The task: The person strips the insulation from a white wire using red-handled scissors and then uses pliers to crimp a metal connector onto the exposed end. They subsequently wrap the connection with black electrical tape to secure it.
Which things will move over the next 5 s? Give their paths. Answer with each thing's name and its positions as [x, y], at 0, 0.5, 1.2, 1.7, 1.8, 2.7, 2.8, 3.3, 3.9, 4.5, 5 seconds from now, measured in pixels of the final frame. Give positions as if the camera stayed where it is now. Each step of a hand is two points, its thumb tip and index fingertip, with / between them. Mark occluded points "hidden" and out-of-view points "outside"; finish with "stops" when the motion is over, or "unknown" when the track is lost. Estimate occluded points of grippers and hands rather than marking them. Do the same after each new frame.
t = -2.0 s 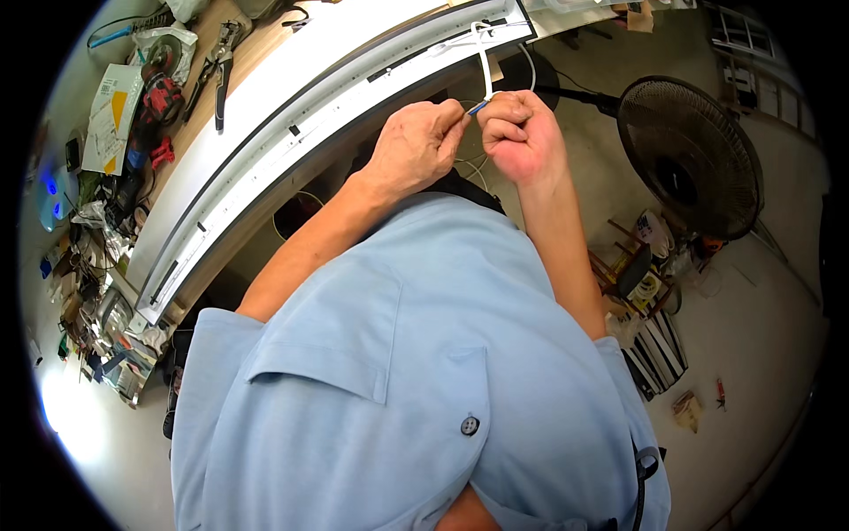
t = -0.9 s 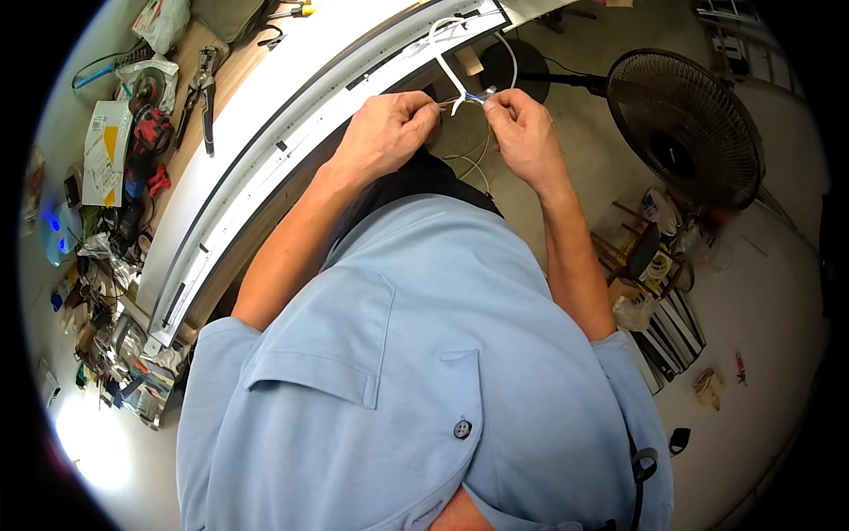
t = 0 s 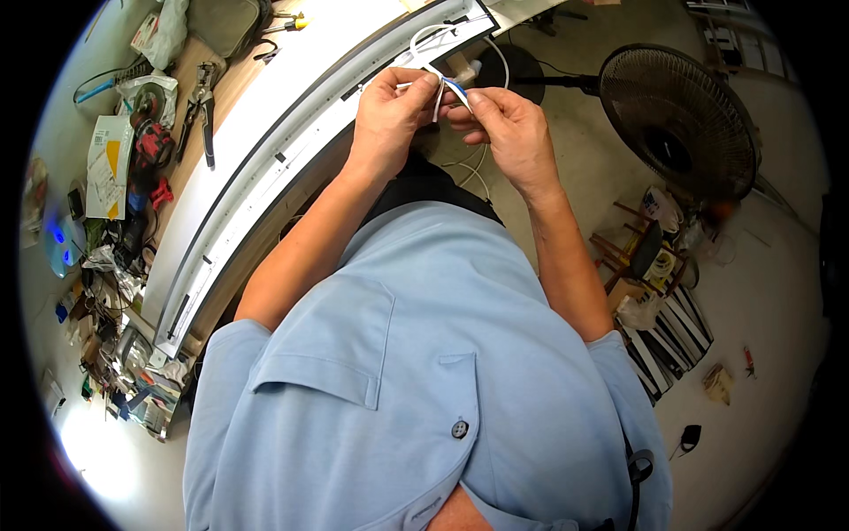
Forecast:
white cable with blue and brown wires: [427, 65] [427, 72] [426, 66] [431, 69] [431, 66] [444, 57] [443, 58] outside outside outside outside
red-handled scissors: hidden hidden hidden hidden hidden hidden outside outside outside [547, 66] [528, 71]
left hand: [433, 77]/[439, 76] [437, 89]/[454, 85] [447, 94]/[464, 92] [444, 93]/[460, 100] [452, 91]/[459, 102] [473, 81]/[465, 101] [465, 78]/[461, 93] outside outside outside outside
right hand: [473, 93]/[457, 101] [470, 101]/[453, 114] [469, 102]/[462, 124] [484, 97]/[476, 117] [487, 95]/[478, 115] [501, 81]/[490, 89] [500, 75]/[490, 83] outside outside [548, 93]/[517, 74] [518, 87]/[499, 73]

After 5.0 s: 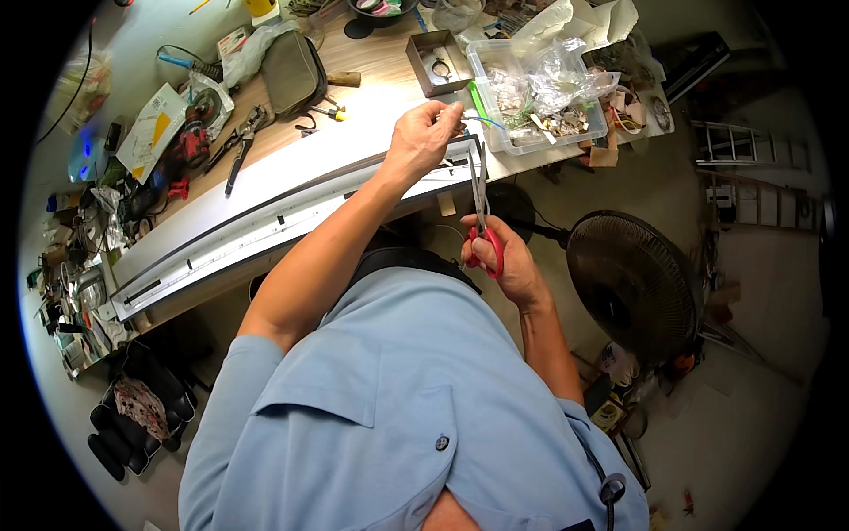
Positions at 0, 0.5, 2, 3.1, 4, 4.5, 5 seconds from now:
white cable with blue and brown wires: [468, 121] [472, 140] [398, 185] [390, 205] [408, 197] [418, 193] [400, 200]
red-handled scissors: [482, 226] [474, 183] [468, 213] [448, 225] [456, 217] [465, 210] [450, 223]
strip of white cable sheath: hidden hidden [404, 167] [385, 203] [312, 253] [260, 311] hidden
left hand: [459, 106]/[458, 122] [463, 124]/[465, 140] [380, 157]/[400, 166] [383, 170]/[385, 190] [303, 251]/[315, 259] [249, 314]/[251, 313] [277, 271]/[282, 277]
right hand: [470, 237]/[462, 221] [487, 187]/[455, 183] [458, 234]/[463, 205] [476, 235]/[457, 218] [439, 212]/[443, 210] [453, 205]/[459, 205] [433, 219]/[438, 222]

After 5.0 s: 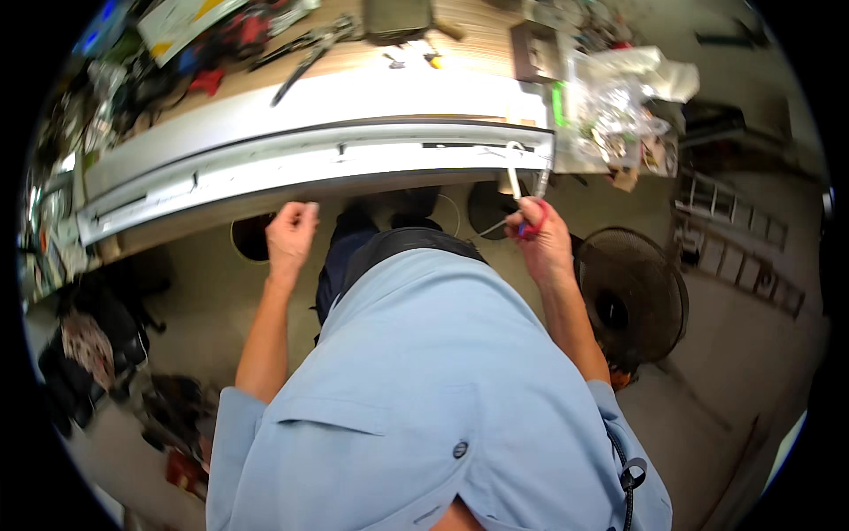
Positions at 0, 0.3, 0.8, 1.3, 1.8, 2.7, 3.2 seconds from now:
white cable with blue and brown wires: [512, 173] [526, 160] [532, 143] [494, 141] [490, 150] stops
red-handled scissors: [537, 207] [542, 206] [611, 136] [581, 119] [579, 125] [585, 118] [585, 118]
black-handled wire stripper pliers: [316, 46] [316, 46] [316, 46] [316, 46] [316, 46] [456, 67] [552, 235]
left hand: [313, 206]/[313, 214] [503, 211]/[525, 195] [518, 182]/[521, 166] [459, 155]/[460, 151] [334, 91]/[338, 81] [433, 92]/[437, 124] [538, 255]/[522, 247]
right hand: [527, 199]/[522, 202] [521, 201]/[517, 202] [594, 135]/[607, 141] [580, 117]/[593, 110] [579, 112]/[584, 114] [580, 212]/[571, 181] [546, 245]/[520, 212]

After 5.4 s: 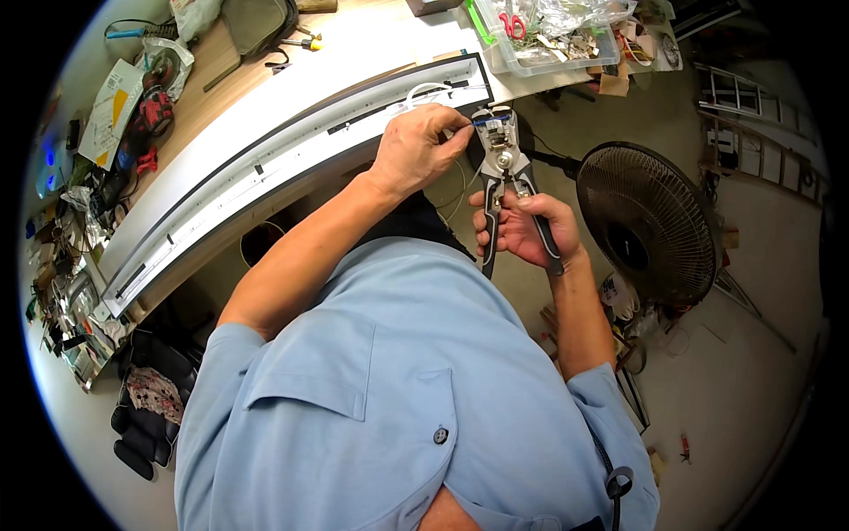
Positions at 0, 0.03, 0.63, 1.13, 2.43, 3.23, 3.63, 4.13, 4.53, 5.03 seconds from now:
white cable with blue and brown wires: [414, 93] [414, 94] [406, 95] [391, 98] [404, 91] [411, 89] [399, 92] [386, 86] [382, 91] [377, 95]
black-handled wire stripper pliers: [507, 175] [506, 176] [494, 189] [524, 220] [535, 33] stops
left hand: [467, 130]/[465, 122] [467, 132]/[465, 124] [454, 140]/[457, 129] [419, 130]/[420, 131] [388, 117]/[394, 124] [429, 123]/[423, 132] [426, 125]/[415, 128] [425, 113]/[424, 101] [397, 107]/[404, 106] [380, 105]/[387, 104]
right hand: [528, 200]/[476, 200] [529, 201]/[476, 201] [503, 214]/[466, 213] [526, 212]/[510, 215] [508, 42]/[512, 39] [481, 90]/[481, 89] [486, 88]/[486, 91] [438, 114]/[438, 109] [412, 99]/[407, 90] [392, 111]/[394, 101]

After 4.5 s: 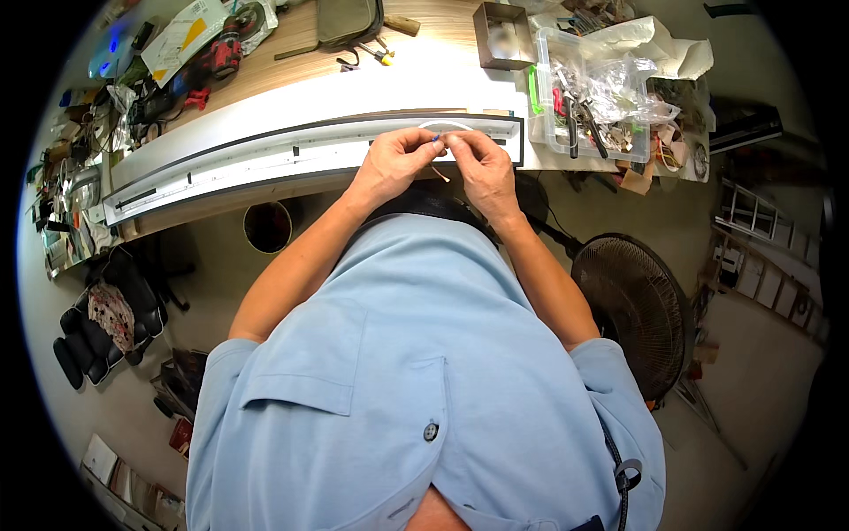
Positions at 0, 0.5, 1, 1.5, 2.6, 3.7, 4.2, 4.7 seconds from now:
white cable with blue and brown wires: [431, 125] [426, 127] [435, 126] [441, 123] [440, 120] [463, 137] [466, 130] [461, 131]
left hand: [439, 143]/[444, 145] [425, 136]/[430, 138] [428, 132]/[436, 131] [435, 134]/[439, 139] [440, 144]/[442, 136] [460, 175]/[463, 181] [461, 174]/[469, 169] [480, 158]/[482, 157]
right hand: [454, 141]/[452, 131] [433, 145]/[437, 137] [443, 134]/[441, 135] [447, 134]/[442, 136] [452, 140]/[450, 139] [464, 188]/[472, 184] [475, 180]/[481, 178] [483, 172]/[486, 166]

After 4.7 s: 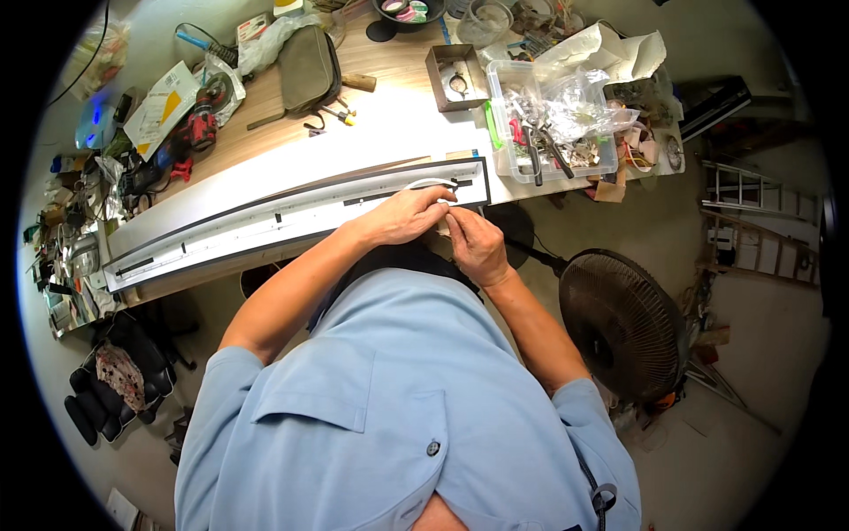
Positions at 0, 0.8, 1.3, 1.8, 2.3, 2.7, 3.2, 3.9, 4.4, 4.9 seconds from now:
white cable with blue and brown wires: [424, 182] [432, 181] [440, 187] [425, 186] [429, 184] [420, 183] [423, 184] [406, 190] [402, 179] [395, 184]
left hand: [445, 206]/[450, 203] [439, 213]/[437, 207] [445, 209]/[437, 209] [436, 210]/[436, 209] [436, 202]/[434, 200] [424, 204]/[426, 208] [417, 187]/[420, 197] [396, 217]/[407, 203] [392, 186]/[395, 175] [388, 170]/[389, 171]
right hand: [450, 218]/[453, 212] [452, 210]/[457, 210] [454, 193]/[461, 207] [450, 208]/[440, 202] [447, 183]/[457, 205] [438, 206]/[437, 201] [434, 217]/[434, 206] [410, 186]/[404, 184] [422, 159]/[408, 157] [406, 181]/[402, 177]

